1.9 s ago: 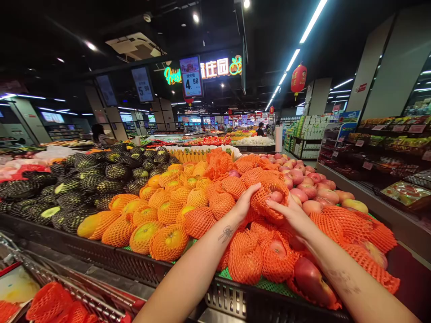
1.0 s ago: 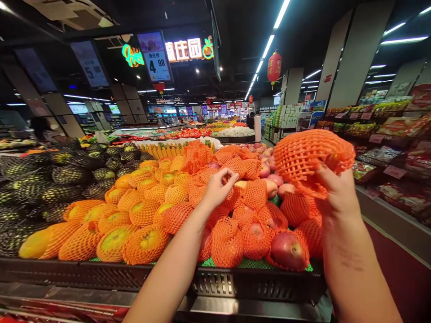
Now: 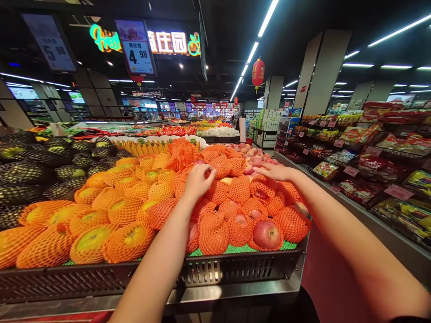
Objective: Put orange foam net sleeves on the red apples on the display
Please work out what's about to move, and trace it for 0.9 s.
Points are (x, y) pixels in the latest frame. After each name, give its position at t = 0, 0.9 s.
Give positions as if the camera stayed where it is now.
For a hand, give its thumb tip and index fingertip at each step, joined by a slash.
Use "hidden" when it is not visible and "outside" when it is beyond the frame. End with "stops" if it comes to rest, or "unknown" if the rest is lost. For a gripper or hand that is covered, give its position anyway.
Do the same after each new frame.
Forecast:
right hand: (251, 169)/(253, 166) (297, 185)/(293, 178)

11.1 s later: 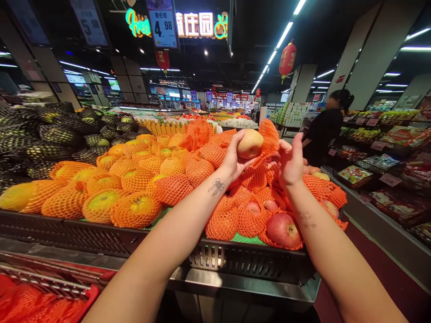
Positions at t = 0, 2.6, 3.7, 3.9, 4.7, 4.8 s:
pale yellow-red apple: (250, 144) (258, 156) (254, 157) (250, 157) (255, 156) (259, 152)
orange foam net sleeve: (267, 144) (263, 155) (256, 156) (249, 154) (253, 154) (259, 149)
left hand: (244, 129)/(250, 134) (246, 132)/(259, 136) (253, 131)/(239, 156) (233, 124)/(230, 146) (241, 130)/(240, 150) (240, 131)/(244, 138)

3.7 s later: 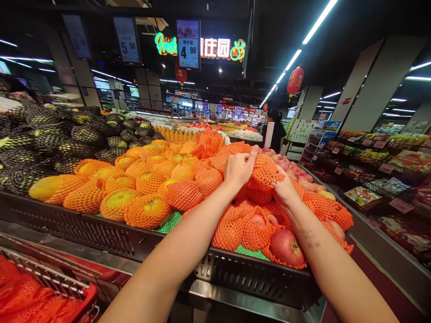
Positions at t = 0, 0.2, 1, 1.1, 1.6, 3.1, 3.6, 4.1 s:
pale yellow-red apple: (263, 170) (258, 170) (264, 170) (268, 167) (269, 165) hidden hidden hidden
orange foam net sleeve: (265, 170) (258, 167) (262, 168) (268, 163) (271, 162) hidden hidden hidden
left hand: (264, 147)/(249, 169) (246, 139)/(241, 159) (252, 145)/(249, 163) (252, 146)/(254, 153) (264, 180)/(267, 148) (249, 178)/(242, 161) (246, 173)/(246, 170) (250, 178)/(249, 177)
right hand: (257, 177)/(264, 166) (257, 176)/(263, 166) (270, 160)/(262, 158) (274, 159)/(268, 157) (267, 161)/(267, 158) (309, 171)/(315, 176) unknown

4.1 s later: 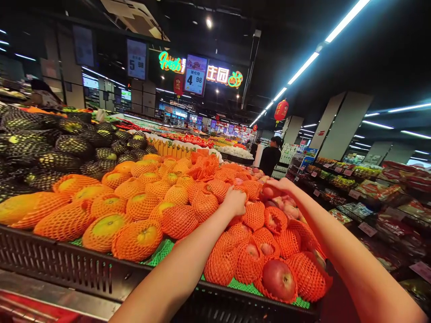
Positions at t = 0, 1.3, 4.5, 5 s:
red apple: hidden (254, 226) (263, 210) (255, 202)
orange foam net sleeve: hidden (205, 167) (264, 208) (255, 203)
left hand: (244, 205)/(243, 203) (209, 176)/(207, 175) unknown

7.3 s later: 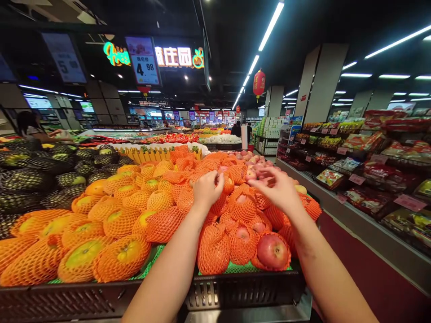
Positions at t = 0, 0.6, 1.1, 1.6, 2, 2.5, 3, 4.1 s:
red apple: hidden hidden (271, 190) (270, 163) (221, 209) (218, 209) (208, 220) (198, 225)
orange foam net sleeve: hidden hidden hidden (177, 173) (174, 160) (182, 150) (162, 214) (168, 222)
left hand: (220, 175)/(219, 184) (221, 176)/(221, 183) (206, 172)/(208, 174) (189, 175)/(190, 181) (186, 165)/(180, 164) (180, 154)/(177, 155) (153, 224)/(148, 230) (158, 222)/(163, 222)

